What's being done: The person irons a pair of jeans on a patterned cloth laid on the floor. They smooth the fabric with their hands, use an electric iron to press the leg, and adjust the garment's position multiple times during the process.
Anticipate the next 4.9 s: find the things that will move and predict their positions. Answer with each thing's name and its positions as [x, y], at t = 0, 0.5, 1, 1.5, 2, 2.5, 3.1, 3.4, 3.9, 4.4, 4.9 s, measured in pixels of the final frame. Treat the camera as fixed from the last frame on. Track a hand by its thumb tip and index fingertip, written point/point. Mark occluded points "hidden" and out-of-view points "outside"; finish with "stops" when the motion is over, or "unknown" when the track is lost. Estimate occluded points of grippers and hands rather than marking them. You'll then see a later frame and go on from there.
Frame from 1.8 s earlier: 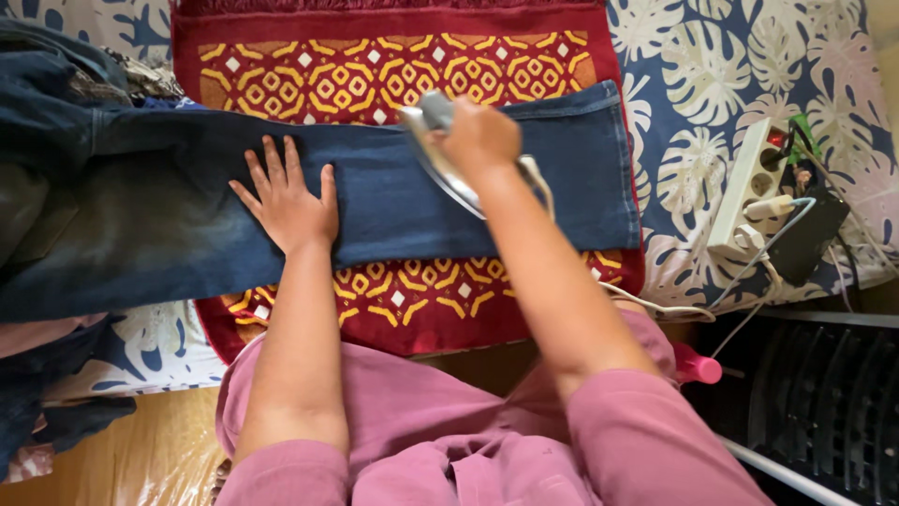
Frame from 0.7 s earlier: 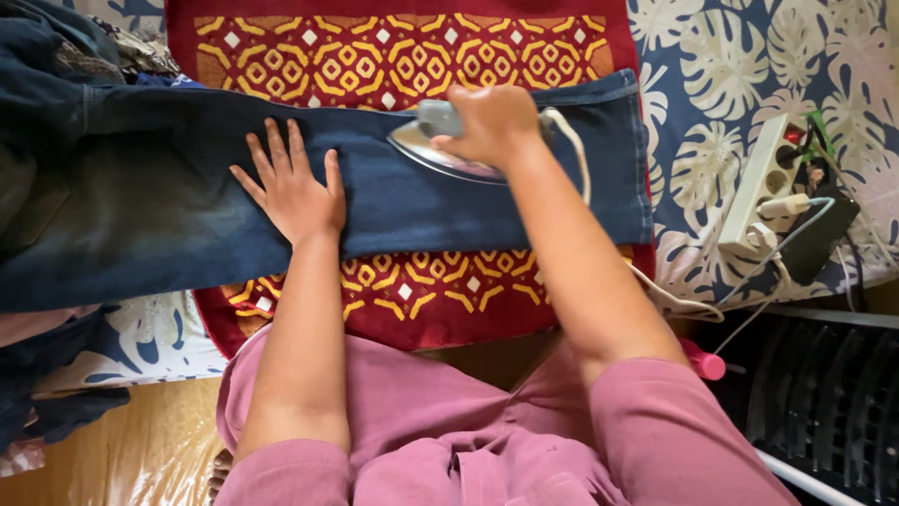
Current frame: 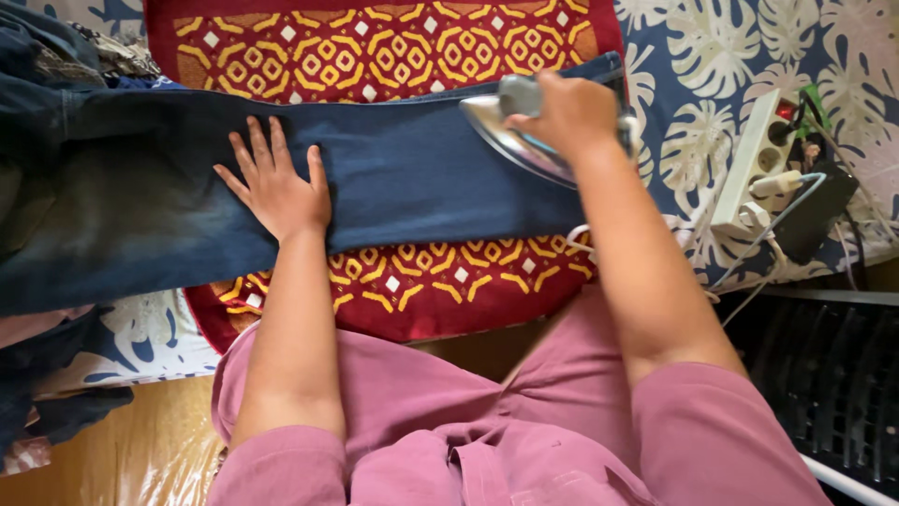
grey electric iron: [537, 135] [571, 160] [480, 225] [542, 218] [555, 215] [552, 216] [486, 229] [591, 197] [634, 181] [607, 182] [481, 211]
right hand: [503, 125]/[542, 93] [536, 146]/[582, 127] [455, 228]/[481, 203] [519, 229]/[547, 197] [536, 224]/[558, 195] [550, 227]/[542, 190] [450, 244]/[481, 209] [554, 197]/[594, 176] [608, 160]/[655, 146] [572, 176]/[617, 161] [445, 218]/[480, 190]

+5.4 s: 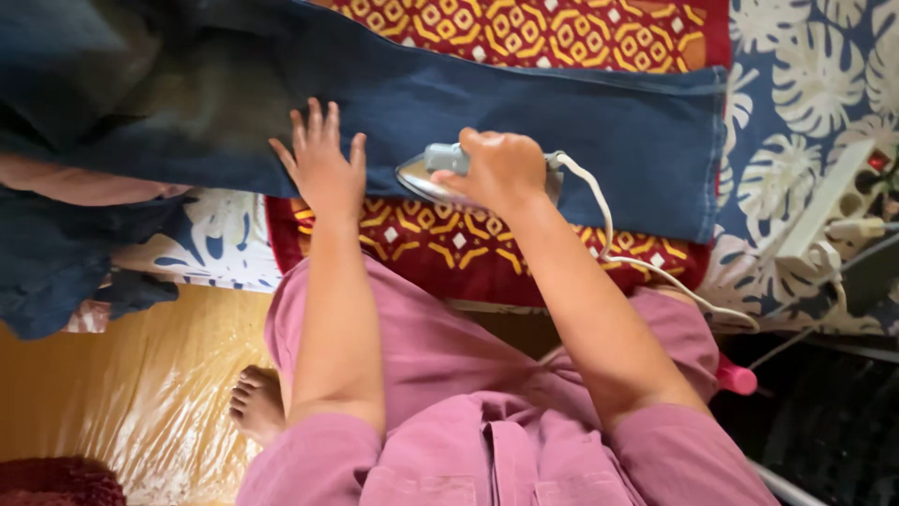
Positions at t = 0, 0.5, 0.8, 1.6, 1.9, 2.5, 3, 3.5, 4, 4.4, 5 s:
grey electric iron: [471, 174] [448, 176] [424, 173] [386, 154] [378, 158] [332, 158] [439, 149] [388, 144] [467, 96] [493, 100] [445, 100]
blue jeans: [295, 98] [295, 98] [295, 98] [295, 98] [306, 103] [289, 102] [274, 95] stops
left hand: [360, 137]/[330, 103] [328, 125]/[320, 104] [319, 116]/[317, 100] [191, 137]/[172, 125] [204, 146]/[183, 161] [191, 155]/[157, 158] [180, 156]/[142, 182] [249, 92]/[229, 60] [294, 98]/[223, 60] [333, 97]/[300, 56] [333, 96]/[281, 56]
right hand: [435, 178]/[474, 155] [410, 186]/[445, 157] [385, 185]/[419, 155] [347, 149]/[390, 123] [338, 159]/[377, 127] [295, 166]/[333, 131] [401, 135]/[447, 117] [350, 144]/[391, 111] [431, 75]/[475, 47] [454, 80]/[502, 56] [408, 84]/[458, 54]

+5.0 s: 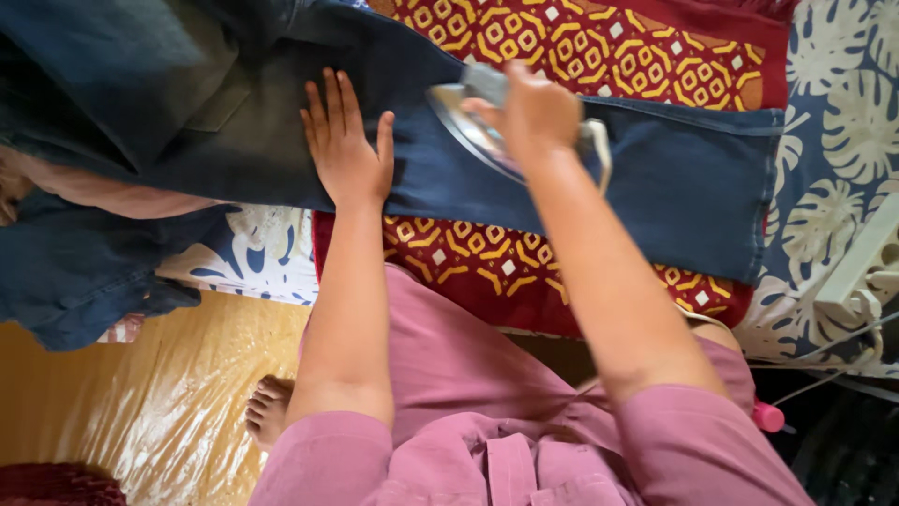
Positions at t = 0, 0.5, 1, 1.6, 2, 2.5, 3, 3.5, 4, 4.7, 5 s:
grey electric iron: [499, 126] [643, 162] [545, 130] [446, 130] [472, 182] [445, 164] [462, 191] [436, 183] [534, 188] [463, 201] [544, 195]
left hand: [387, 115]/[339, 73] [390, 120]/[339, 75] [354, 123]/[326, 77] [339, 121]/[320, 78] [341, 124]/[321, 78] [340, 125]/[319, 80] [341, 130]/[322, 86] [340, 130]/[320, 84] [356, 137]/[317, 84] unknown
right hand: [463, 109]/[516, 82] [614, 136]/[669, 128] [511, 113]/[560, 92] [412, 129]/[452, 94] [440, 190]/[476, 158] [409, 161]/[451, 135] [427, 197]/[466, 172] [401, 184]/[443, 160] [501, 170]/[550, 161] [431, 196]/[474, 181] [513, 182]/[559, 173]

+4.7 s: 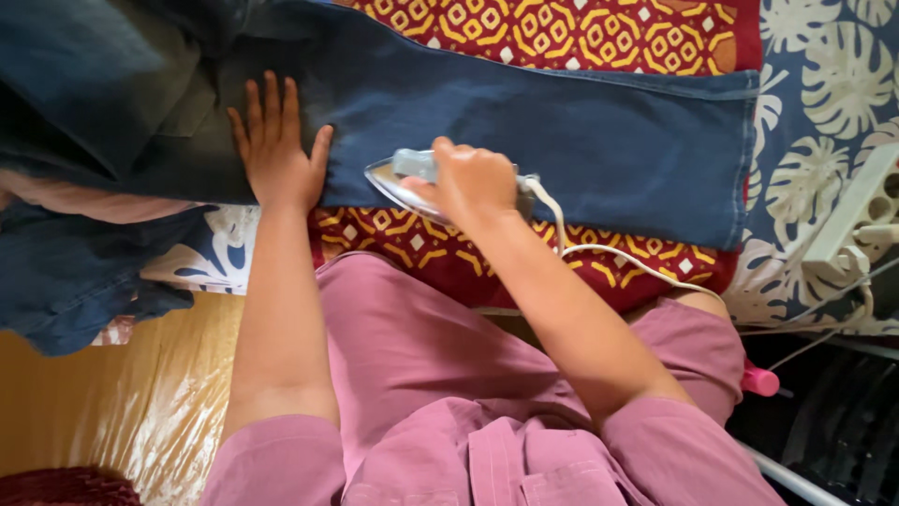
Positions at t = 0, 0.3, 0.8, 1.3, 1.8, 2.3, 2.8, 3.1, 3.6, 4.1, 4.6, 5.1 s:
grey electric iron: [438, 186] [520, 174] [546, 134] [616, 126] [504, 103] [448, 138] [453, 114] [481, 104] [604, 128] [681, 195] [519, 206] [711, 197]
right hand: [406, 183]/[448, 165] [488, 163]/[533, 150] [515, 116]/[562, 102] [587, 103]/[637, 90] [469, 92]/[510, 64] [413, 150]/[450, 115] [416, 107]/[460, 80] [446, 90]/[495, 68] [576, 101]/[624, 88] [654, 169]/[703, 176] [483, 201]/[523, 184] [693, 165]/[740, 176]

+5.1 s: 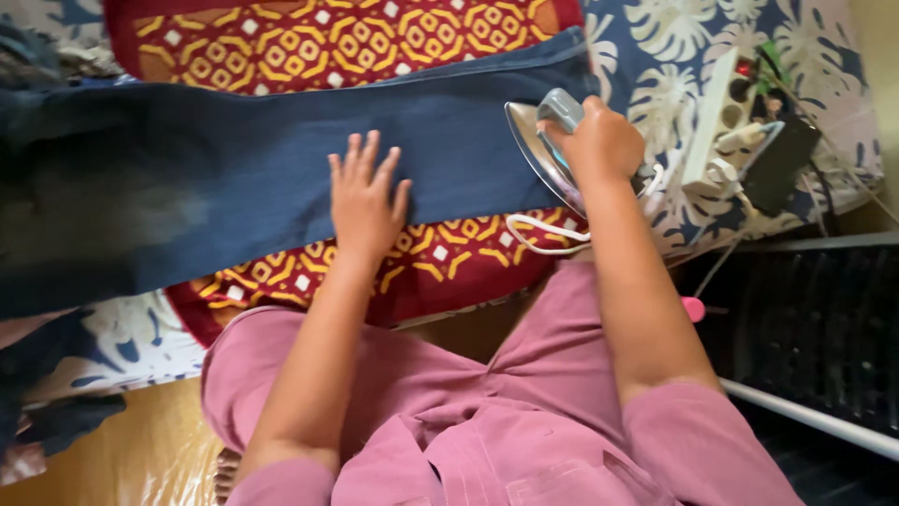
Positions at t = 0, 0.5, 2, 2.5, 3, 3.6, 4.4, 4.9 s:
grey electric iron: [565, 152] [648, 122] [672, 101] stops
blue jeans: [162, 188] [162, 188] [162, 188] [162, 188] [98, 166] [120, 159] [156, 161] [159, 158]
left hand: [404, 182]/[392, 149] [528, 161]/[509, 112] [291, 215]/[255, 184] outside [24, 174]/outside [191, 224]/[171, 203] [202, 202]/[179, 196] [252, 189]/[223, 164]
right hand: [537, 127]/[583, 124] [671, 93]/[681, 101] [287, 217]/[249, 162] [227, 241]/[200, 185] [238, 211]/[232, 176] [133, 234]/[132, 193] [439, 131]/[438, 127] [455, 58]/[448, 50]

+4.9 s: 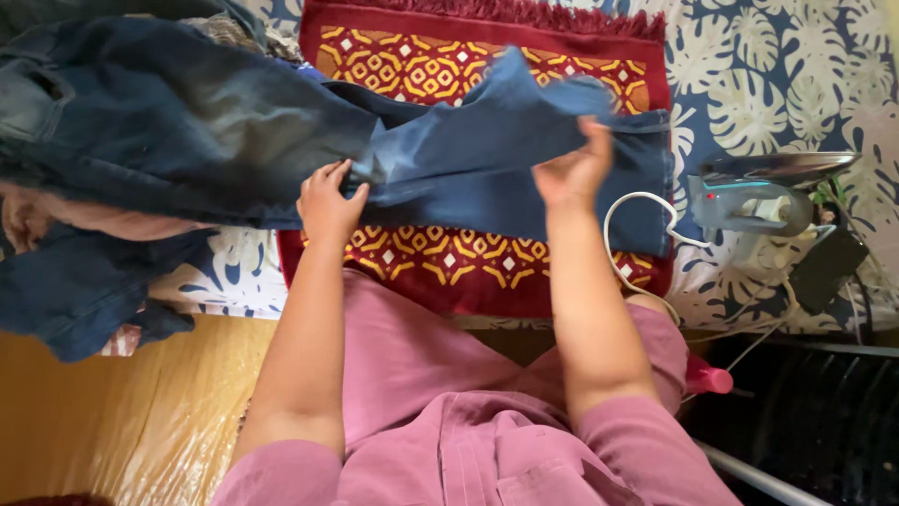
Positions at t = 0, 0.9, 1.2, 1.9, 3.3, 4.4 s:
blue jeans: [302, 143] [347, 151] [359, 163] [414, 168] [451, 171] [399, 169]
left hand: [365, 189]/[348, 161] [395, 149]/[388, 118] [491, 229]/[484, 208] [581, 215]/[582, 210] [676, 104]/[682, 89] [572, 133]/[583, 115]
right hand: [585, 122]/[577, 114] [643, 207]/[665, 207] [638, 216]/[648, 216] [683, 244]/[698, 224] [684, 255]/[677, 266] [611, 196]/[630, 171]

